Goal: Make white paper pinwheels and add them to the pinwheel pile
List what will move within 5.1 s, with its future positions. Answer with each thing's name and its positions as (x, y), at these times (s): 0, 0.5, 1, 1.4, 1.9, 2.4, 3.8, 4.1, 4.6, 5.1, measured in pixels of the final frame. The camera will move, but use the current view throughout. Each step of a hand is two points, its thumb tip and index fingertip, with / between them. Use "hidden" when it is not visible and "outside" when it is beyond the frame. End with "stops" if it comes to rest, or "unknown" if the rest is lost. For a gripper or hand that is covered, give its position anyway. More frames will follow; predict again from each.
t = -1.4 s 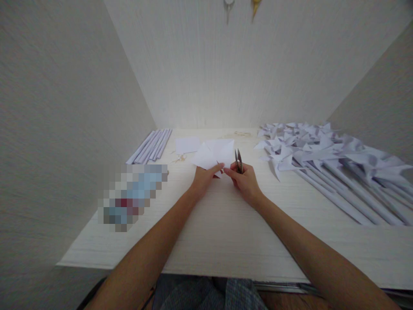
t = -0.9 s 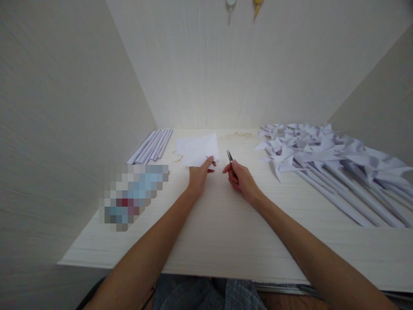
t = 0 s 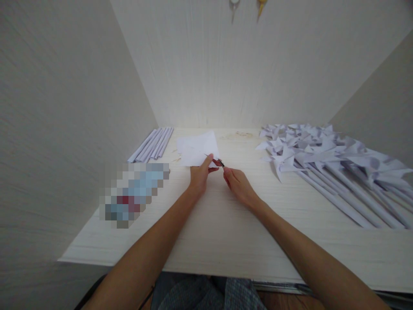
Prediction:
white paper square with diagonal slits: (199, 150) (199, 150) (199, 150) (197, 149) (206, 150) (217, 149) (212, 156) (209, 150) (211, 150) (212, 152)
small metal thread snips: (222, 164) (222, 165) (222, 165) (225, 163) (234, 165) (241, 161) stops
left hand: (213, 155)/(213, 157) (213, 155)/(213, 157) (213, 155)/(213, 157) (211, 154)/(212, 155) (219, 158)/(217, 160) (208, 152)/(206, 153) (222, 159)/(217, 159) (222, 159)/(217, 159) (224, 161)/(221, 158) (226, 161)/(222, 161)
right hand: (224, 166)/(228, 183) (224, 167)/(227, 182) (223, 168)/(227, 182) (224, 167)/(229, 181) (220, 171)/(221, 173) (227, 168)/(231, 170) (224, 168)/(226, 171) (224, 170)/(225, 170) (224, 166)/(227, 171) (225, 166)/(229, 171)

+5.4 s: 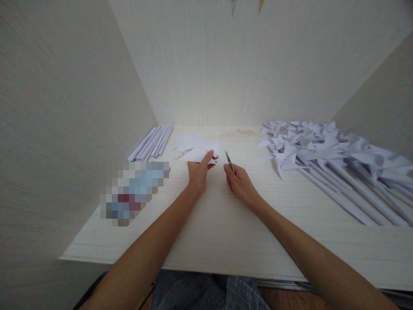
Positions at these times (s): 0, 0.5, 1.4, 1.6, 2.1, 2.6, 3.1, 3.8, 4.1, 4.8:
small metal thread snips: (230, 163) (222, 162) stops

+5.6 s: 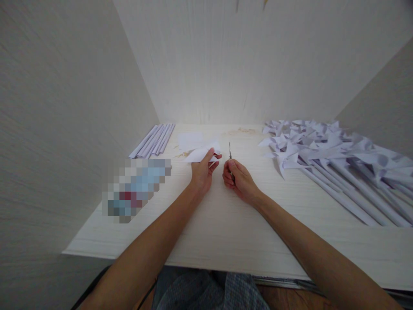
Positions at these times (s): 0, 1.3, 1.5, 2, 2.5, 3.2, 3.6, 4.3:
white paper square with diagonal slits: (203, 152) (223, 155) (224, 152) (222, 155) (218, 148) (214, 148) (217, 148) (218, 147)
small metal thread snips: (230, 158) (258, 152) (258, 152) (259, 151) (242, 157) stops
left hand: (215, 149)/(212, 150) (222, 158)/(220, 159) (219, 154)/(219, 157) (228, 164)/(223, 165) (226, 157)/(222, 162) (223, 156)/(219, 159) (226, 158)/(222, 157) (228, 159)/(224, 158)
right hand: (227, 160)/(227, 169) (241, 156)/(247, 159) (240, 155)/(246, 159) (241, 155)/(247, 158) (227, 163)/(232, 166) (223, 167)/(226, 166) (225, 164)/(229, 168) (225, 162)/(234, 170)

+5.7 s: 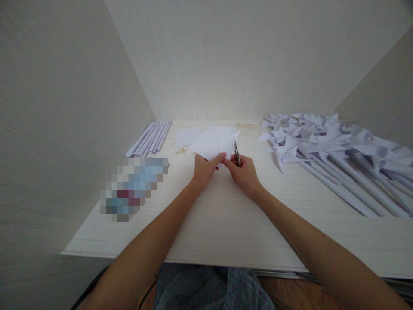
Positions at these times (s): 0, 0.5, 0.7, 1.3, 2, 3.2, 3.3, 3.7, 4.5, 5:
white paper square with diagonal slits: (214, 143) (214, 143) (214, 143) (215, 144) (205, 141) (198, 141) stops
small metal thread snips: (237, 152) (237, 152) (237, 152) (239, 151) (236, 153) (226, 158) stops
left hand: (226, 153)/(221, 156) (224, 152)/(220, 154) (224, 152)/(220, 154) (225, 153)/(221, 154) (219, 149)/(216, 153) (213, 145)/(213, 150) stops
right hand: (223, 160)/(230, 167) (223, 159)/(229, 165) (223, 159)/(229, 166) (223, 161)/(232, 164) (233, 149)/(229, 163) (230, 155)/(231, 176) (230, 155)/(230, 176) stops

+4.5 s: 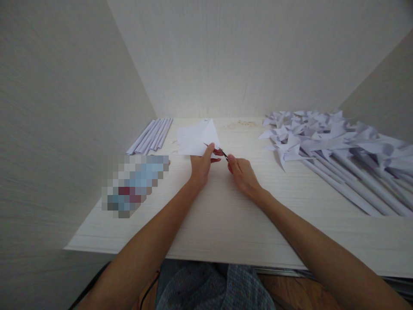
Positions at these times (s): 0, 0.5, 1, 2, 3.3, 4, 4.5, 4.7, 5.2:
white paper square with diagonal slits: (199, 139) (199, 139) (200, 138) (208, 141) (227, 141) (211, 138) (204, 136) (210, 137) (214, 136)
small metal thread snips: (225, 155) (224, 155) (224, 156) (222, 159) (255, 145) (236, 152) (237, 146) stops
left hand: (214, 143)/(214, 148) (215, 143)/(214, 148) (215, 143)/(214, 148) (223, 148)/(217, 153) (232, 156)/(228, 154) (221, 147)/(216, 145) (217, 145)/(211, 143) (221, 147)/(216, 146) (224, 148)/(218, 145)
right hand: (227, 153)/(230, 174) (228, 153)/(228, 174) (228, 153)/(231, 173) (227, 158)/(224, 175) (263, 142)/(248, 158) (242, 146)/(234, 168) (237, 149)/(233, 164) (223, 159)/(227, 162) (225, 157)/(229, 160)

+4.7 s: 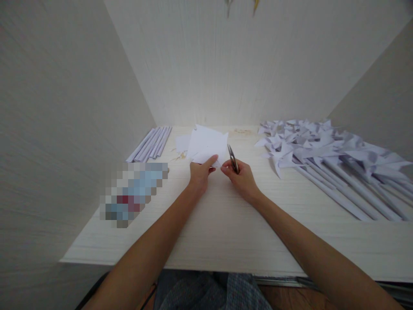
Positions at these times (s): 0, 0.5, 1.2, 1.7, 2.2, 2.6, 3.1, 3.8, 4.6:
white paper square with diagonal slits: (207, 146) (211, 145) (214, 146) (194, 145) stops
small metal thread snips: (234, 159) (234, 158) (235, 158) (220, 161) stops
left hand: (218, 155)/(213, 154) (221, 156)/(215, 153) (224, 159)/(220, 157) (208, 151)/(206, 150) stops
right hand: (220, 167)/(224, 169) (222, 165)/(226, 168) (223, 163)/(231, 172) (224, 162)/(222, 177) (223, 163)/(223, 180) stops

